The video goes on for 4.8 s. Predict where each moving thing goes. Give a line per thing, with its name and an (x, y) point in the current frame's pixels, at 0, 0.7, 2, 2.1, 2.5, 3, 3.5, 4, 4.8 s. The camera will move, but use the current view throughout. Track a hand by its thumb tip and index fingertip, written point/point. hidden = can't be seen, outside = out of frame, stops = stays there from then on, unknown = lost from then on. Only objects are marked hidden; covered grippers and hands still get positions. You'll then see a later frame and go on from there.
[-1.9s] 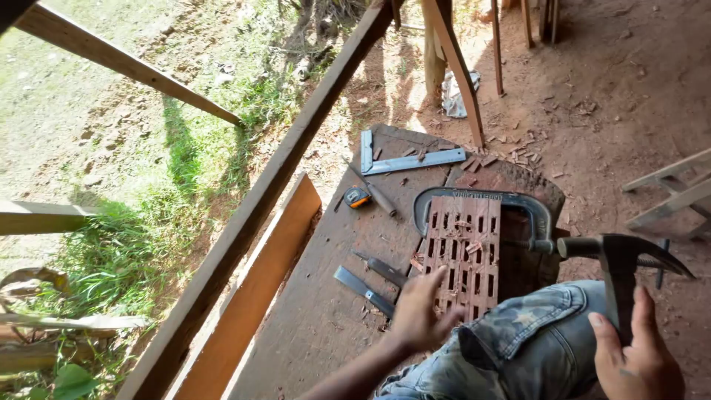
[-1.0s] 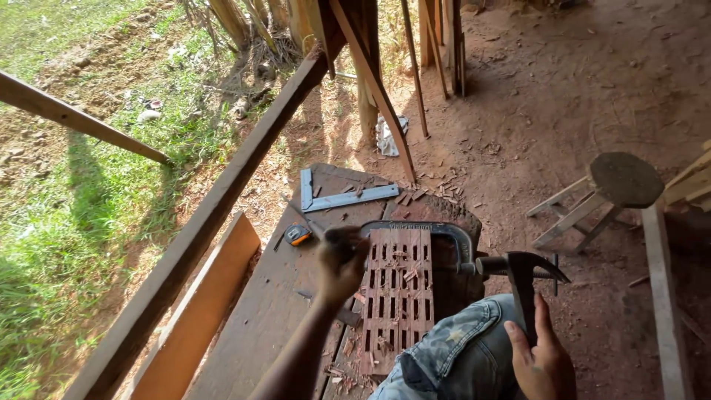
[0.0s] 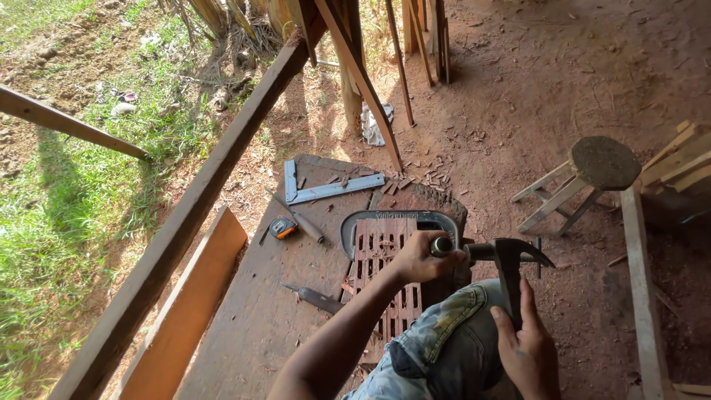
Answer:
claw hammer: (511, 284) (510, 285) (473, 284) (489, 279) (471, 278) (481, 289) (488, 292) (484, 292) (467, 291)
wide chisel with black handle: (439, 248) (436, 253) (425, 252) (426, 254) (431, 263) (437, 274) (432, 228) (432, 229) (428, 249)
left hand: (461, 257)/(455, 259) (457, 264)/(450, 263) (450, 255)/(457, 246) (448, 258)/(443, 255) (441, 256)/(434, 259) (455, 280)/(457, 277) (455, 237)/(453, 238) (459, 240)/(454, 238) (444, 263)/(448, 256)
right hand: (497, 314)/(527, 282) (496, 315)/(525, 282) (466, 313)/(484, 270) (481, 313)/(503, 264) (465, 313)/(481, 268) (473, 313)/(492, 277) (477, 319)/(498, 287) (472, 320)/(496, 287) (462, 326)/(476, 282)

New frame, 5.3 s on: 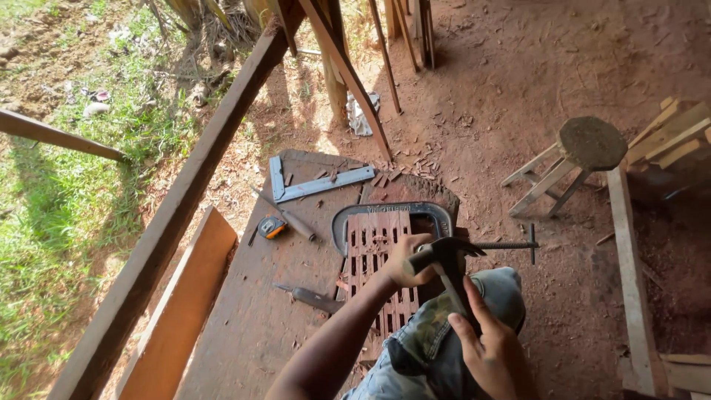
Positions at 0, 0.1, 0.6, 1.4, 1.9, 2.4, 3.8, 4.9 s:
claw hammer: (457, 289) (468, 288) (481, 292) (545, 295) (541, 312) (535, 312) (487, 276) (484, 282)
wide chisel with black handle: (420, 251) (424, 255) (432, 227) (434, 248) (427, 245) (419, 250) (394, 240) (393, 247)
left hand: (443, 260)/(436, 257) (448, 260)/(438, 261) (450, 238)/(451, 234) (454, 250)/(445, 254) (445, 250)/(442, 253) (438, 259)/(434, 258) (420, 238)/(408, 242) (414, 245)/(405, 251)
right hand: (455, 321)/(466, 280) (462, 319)/(476, 280) (474, 318)/(487, 283) (525, 315)/(562, 264) (521, 331)/(565, 285) (514, 332)/(547, 286) (475, 300)/(487, 262) (475, 307)/(486, 268)

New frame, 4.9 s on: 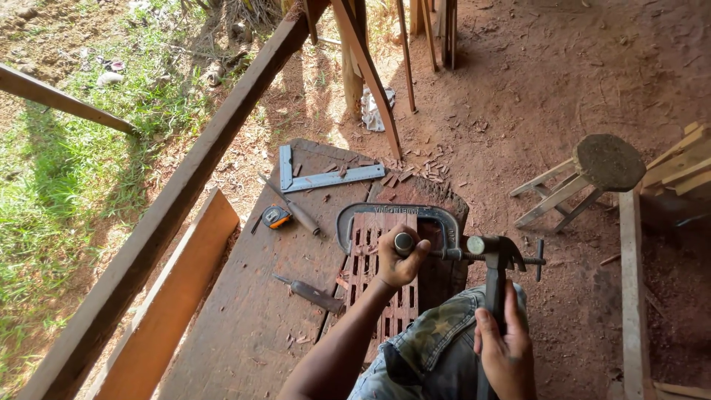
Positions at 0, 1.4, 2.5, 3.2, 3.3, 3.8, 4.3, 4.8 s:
claw hammer: (495, 289) (496, 293) (456, 271) (479, 282) (489, 287) (492, 290) (489, 290) (570, 285)
wide chisel with black handle: (404, 243) (408, 227) (410, 237) (412, 240) (407, 222) (404, 213) (412, 215) (420, 221)
left hand: (427, 243)/(415, 248) (432, 229)/(424, 233) (434, 243)/(436, 228) (434, 243)/(420, 244) (431, 227)/(426, 231) (427, 211)/(420, 215) (436, 218)/(426, 223) (444, 227)/(436, 231)
right hand: (483, 313)/(499, 274) (483, 317)/(503, 276) (456, 304)/(468, 258) (470, 312)/(489, 273) (480, 313)/(503, 276) (481, 318)/(505, 284) (478, 318)/(503, 284) (539, 309)/(592, 253)

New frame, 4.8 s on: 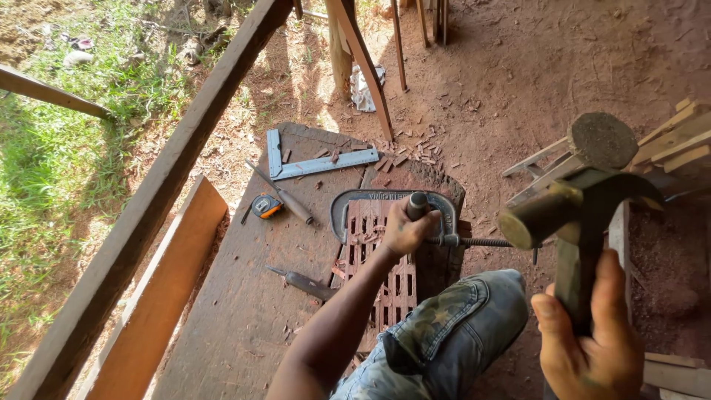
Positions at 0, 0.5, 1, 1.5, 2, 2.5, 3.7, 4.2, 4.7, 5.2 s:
claw hammer: (575, 278) (558, 283) (469, 255) (458, 259) (451, 268) (474, 280) (450, 269) (445, 260) (485, 261) (494, 264)
wide chisel with black handle: (416, 209) (410, 207) (408, 214) (405, 220) (401, 227) (397, 236) hidden hidden (294, 241) (313, 314)
left hand: (440, 215)/(432, 218) (434, 210)/(426, 214) (436, 231)/(433, 225) (438, 238)/(438, 228) (437, 237)/(442, 229) (409, 225)/(400, 233) (439, 233)/(433, 225) (435, 232)/(437, 221) (289, 240)/(282, 228) (313, 313)/(324, 302)
right hand: (542, 302)/(600, 245) (530, 320)/(576, 266) (472, 288)/(486, 239) (462, 285)/(472, 244) (451, 297)/(466, 253) (465, 306)/(487, 269) (461, 303)/(480, 266) (448, 285)/(463, 245) (477, 290)/(496, 252) (487, 293)/(506, 251)

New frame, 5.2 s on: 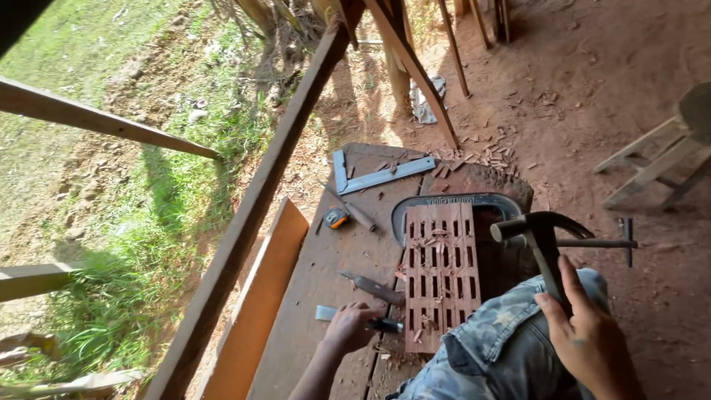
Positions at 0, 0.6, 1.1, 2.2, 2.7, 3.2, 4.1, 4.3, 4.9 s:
claw hammer: (550, 272) (547, 280) (544, 284) (641, 279) (607, 285) (556, 273) (545, 278) (551, 279) (550, 282)
narrow chisel with thick wooden handle: (373, 288) (354, 273) (457, 234) (507, 242) (481, 253) (469, 248) (475, 293) (479, 293) (468, 209)
left hand: (368, 325)/(378, 315) (360, 269)/(358, 263) (484, 247)/(482, 240) (521, 261)/(528, 249) (499, 270)/(497, 266) (490, 269)/(481, 266) (497, 325)/(479, 317) (491, 316)/(482, 297) (471, 218)/(459, 214)
right hand: (544, 304)/(564, 259) (538, 311)/(560, 269) (534, 316)/(560, 275) (604, 299)/(644, 246) (586, 322)/(626, 269) (538, 312)/(563, 263) (540, 310)/(560, 274) (541, 310)/(565, 275) (538, 315)/(563, 278)

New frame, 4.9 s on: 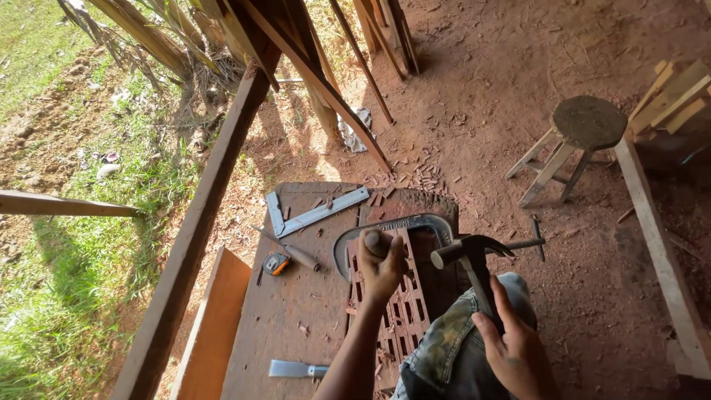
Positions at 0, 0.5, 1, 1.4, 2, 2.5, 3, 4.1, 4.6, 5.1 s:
claw hammer: (482, 287) (481, 291) (477, 293) (477, 294) (485, 347) (463, 318) (438, 297) (480, 286) (487, 286) (514, 292)
narrow chisel with thick wooden handle: (378, 247) (385, 248) (391, 271) (391, 269) (405, 282) (406, 273) hidden (386, 225) (396, 235) (422, 253)
left hand: (402, 241)/(391, 239) (406, 242)/(401, 250) (412, 264)/(408, 265) (412, 264)/(408, 265) (426, 276)/(418, 273) (424, 270)/(419, 267) (426, 272)/(426, 267) (398, 220)/(402, 214) (412, 234)/(408, 236) (438, 259)/(431, 257)
right hand: (478, 321)/(492, 281) (479, 325)/(494, 284) (475, 327)/(490, 285) (475, 327)/(491, 287) (470, 362)/(496, 330) (460, 343)/(475, 303) (444, 323)/(447, 283) (480, 313)/(492, 276) (485, 315)/(498, 279) (507, 327)/(525, 282)

